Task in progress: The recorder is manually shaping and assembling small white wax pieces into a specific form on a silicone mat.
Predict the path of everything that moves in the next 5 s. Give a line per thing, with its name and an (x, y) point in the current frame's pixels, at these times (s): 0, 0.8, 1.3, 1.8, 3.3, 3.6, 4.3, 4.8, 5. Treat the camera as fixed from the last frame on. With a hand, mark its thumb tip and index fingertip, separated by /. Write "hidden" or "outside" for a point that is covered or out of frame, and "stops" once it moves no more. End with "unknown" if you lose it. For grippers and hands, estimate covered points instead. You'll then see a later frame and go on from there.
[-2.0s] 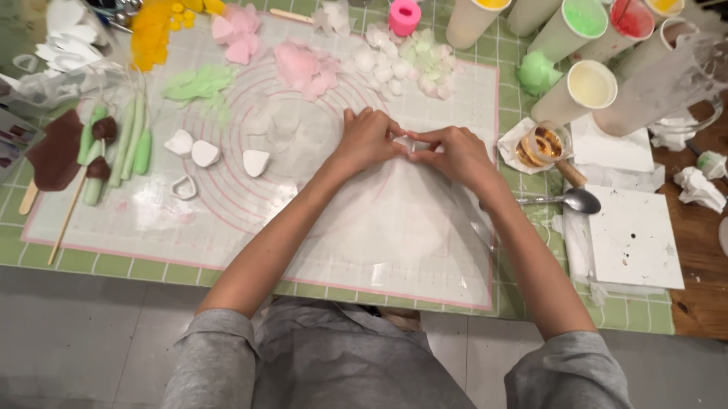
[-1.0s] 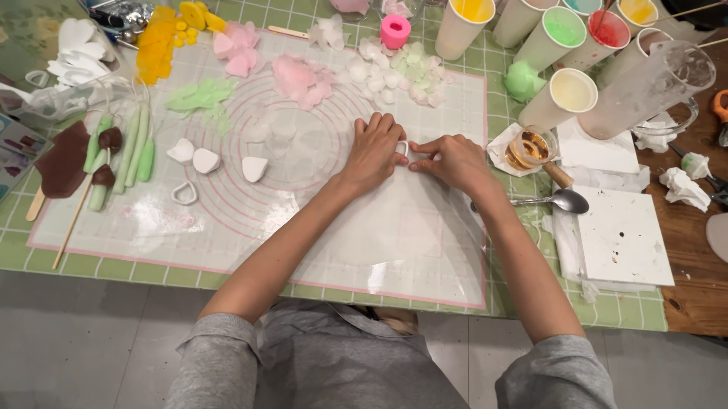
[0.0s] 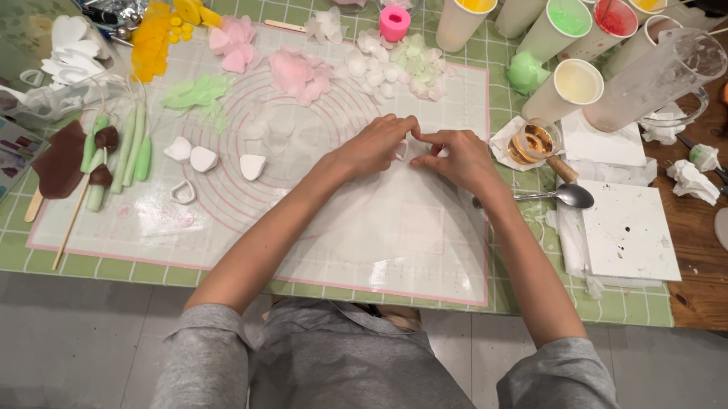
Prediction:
white petal-shaped outline cutter: (402, 149) (404, 147) (397, 124) (398, 130) hidden (326, 137) stops
white concave petal mold half: hidden hidden (445, 145) (442, 152) (413, 153) (400, 153) (394, 152) (390, 148) (388, 150)
white petal mold press half: (253, 166) (253, 166) (253, 166) (253, 166) (253, 166) (253, 166) (253, 166) (278, 150) (362, 152)
left hand: (394, 155)/(413, 136) (393, 155)/(413, 134) (406, 129)/(408, 113) (401, 135)/(408, 130) (393, 135)/(388, 137) (396, 152)/(387, 149) (385, 142)/(374, 129) (275, 164)/(267, 139) (353, 161)/(356, 137)
right hand: (415, 165)/(415, 136) (410, 160)/(412, 153) (414, 135)/(412, 124) (411, 146)/(409, 129) (439, 126)/(402, 130) (414, 142)/(389, 142) (410, 144)/(387, 142) (408, 140)/(382, 138) (405, 142)/(379, 141)

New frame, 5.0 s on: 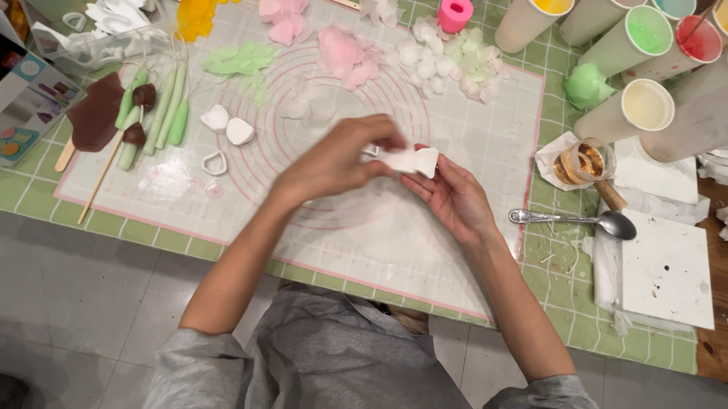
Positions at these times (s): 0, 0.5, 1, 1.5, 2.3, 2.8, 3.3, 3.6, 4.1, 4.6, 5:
white petal-shaped outline cutter: (371, 150) (371, 150) (371, 150) (371, 150) (371, 150) (371, 150) (371, 150) (371, 150) (375, 143) (402, 149) (425, 155)
white concave petal mold half: (424, 161) (438, 166) (460, 160) (457, 164) (458, 154) (451, 151) (454, 158) (486, 141) (544, 161) (461, 169) (457, 163)
white petal mold press half: (397, 160) (433, 159) (460, 157) (458, 160) (458, 151) (401, 126) (417, 156) (396, 133) stops
thin translucent white wax petal: (425, 160) hidden hidden hidden hidden (451, 150) (452, 156) hidden hidden hidden hidden
left hand: (389, 173)/(397, 148) (418, 166)/(438, 147) (457, 155)/(462, 142) (442, 146)/(462, 146) (466, 157)/(460, 116) (409, 139)/(404, 117) (443, 155)/(449, 146) (360, 98)/(361, 86) (376, 158)/(379, 136) (417, 168)/(436, 136) (416, 170)/(430, 143)
right hand: (445, 157)/(416, 150) (459, 152)/(437, 164) (458, 159)/(451, 142) (449, 163)/(451, 146) (474, 150)/(453, 137) (471, 150)/(448, 138) (471, 157)/(453, 150) (510, 135)/(484, 122) (569, 129)/(548, 146) (429, 177)/(432, 147) (427, 169)/(428, 142)

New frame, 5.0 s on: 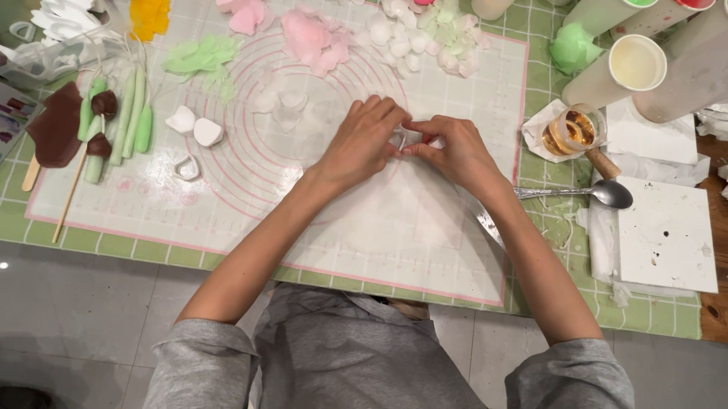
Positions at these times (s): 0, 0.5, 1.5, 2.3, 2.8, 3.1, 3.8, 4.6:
white petal-shaped outline cutter: (398, 137) (397, 144) (399, 143) (394, 146) (392, 152) (393, 154) (412, 124) (400, 141)
white concave petal mold half: (437, 142) hidden hidden hidden (430, 154) (437, 152) (454, 147) (451, 172)
thin translucent white wax petal: hidden hidden hidden hidden hidden hidden (417, 118) (405, 141)
left hand: (395, 153)/(407, 125) (390, 160)/(389, 144) (391, 151)/(393, 135) (398, 160)/(395, 139) (374, 157)/(404, 132) (382, 154)/(408, 134) (412, 124)/(409, 121) (407, 141)/(410, 145)
right hand: (407, 152)/(405, 123) (398, 163)/(403, 142) (397, 160)/(408, 147) (404, 169)/(406, 137) (401, 171)/(405, 142) (393, 165)/(403, 159) (425, 133)/(426, 119) (414, 157)/(414, 135)

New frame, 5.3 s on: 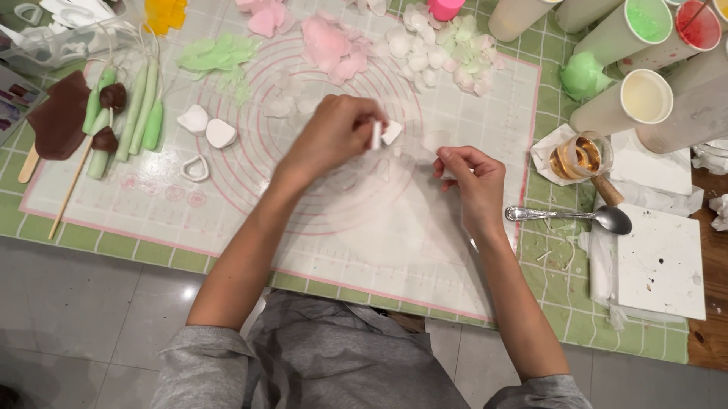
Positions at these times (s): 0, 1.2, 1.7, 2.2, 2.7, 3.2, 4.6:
white petal-shaped outline cutter: (377, 135) hidden (358, 157) stops
white concave petal mold half: hidden (422, 162) (434, 149) (430, 148) (437, 158) (440, 156) (440, 167)
white petal mold press half: (391, 132) hidden (384, 126) (429, 142) (434, 153) (439, 151) (439, 163)
thin translucent white wax petal: (435, 142) (421, 159) (434, 148) hidden hidden hidden hidden
left hand: (370, 127)/(384, 125) (420, 157)/(403, 141) (384, 133)/(386, 106) (429, 166)/(443, 105) (428, 178)/(452, 130) (436, 176)/(446, 125) (424, 156)/(444, 148)
right hand: (444, 153)/(437, 155) (439, 151)/(409, 140) (457, 143)/(426, 135) (456, 143)/(422, 137) (461, 145)/(428, 141) (466, 146)/(429, 138) (429, 164)/(429, 150)

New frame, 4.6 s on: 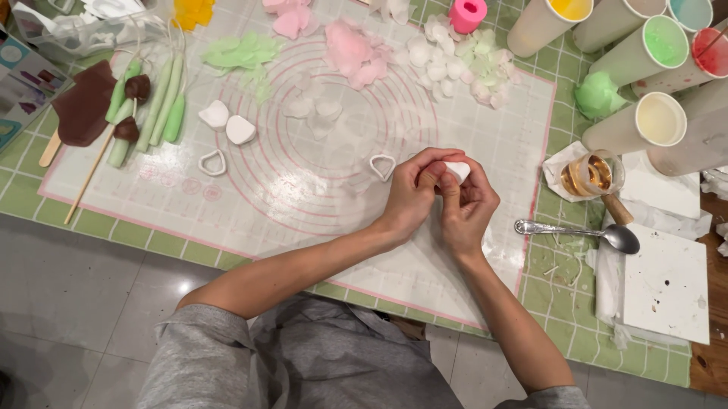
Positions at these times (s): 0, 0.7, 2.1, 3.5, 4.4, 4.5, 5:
white petal-shaped outline cutter: (382, 167) (382, 167) (382, 167) (361, 196) (366, 191) (366, 192) (357, 198)
white concave petal mold half: (456, 175) (454, 165) (495, 145) (401, 202) stops
white petal mold press half: (457, 170) (455, 160) (410, 144) stops
left hand: (441, 163)/(461, 156) (448, 171)/(461, 146) (362, 83)/(370, 57) (361, 215)/(360, 178) (364, 208)/(360, 191) (362, 209)/(359, 191) (365, 219)/(358, 185)
right hand: (446, 171)/(447, 158) (474, 156)/(449, 153) (519, 135)/(490, 124) (373, 212)/(369, 183) (369, 218)/(371, 200) (367, 218)/(370, 200) (372, 217)/(370, 179)

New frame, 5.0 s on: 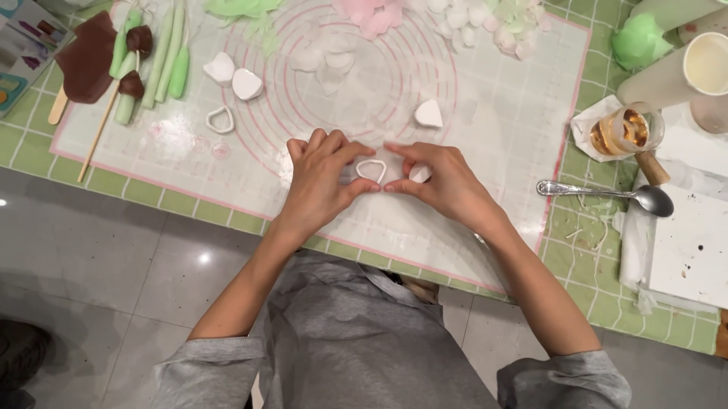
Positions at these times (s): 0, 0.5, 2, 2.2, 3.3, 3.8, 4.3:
white petal-shaped outline cutter: (371, 172) (365, 174) (360, 168) (362, 163) (445, 126) (467, 117) (449, 123)
white concave petal mold half: (420, 174) (412, 184) (389, 177) (393, 176) (491, 161) (507, 156) (487, 154)
thin translucent white wax petal: hidden hidden hidden hidden (445, 126) (466, 117) (452, 123)
left hand: (380, 192)/(372, 155) (375, 192)/(372, 164) (351, 175)/(367, 155) (363, 175)/(362, 158) (450, 129)/(457, 124) (474, 121)/(474, 118) (453, 120)/(448, 112)
right hand: (387, 190)/(384, 147) (383, 206)/(379, 163) (362, 182)/(373, 176) (364, 178)/(370, 169) (453, 143)/(462, 118) (471, 131)/(485, 111) (457, 137)/(455, 126)

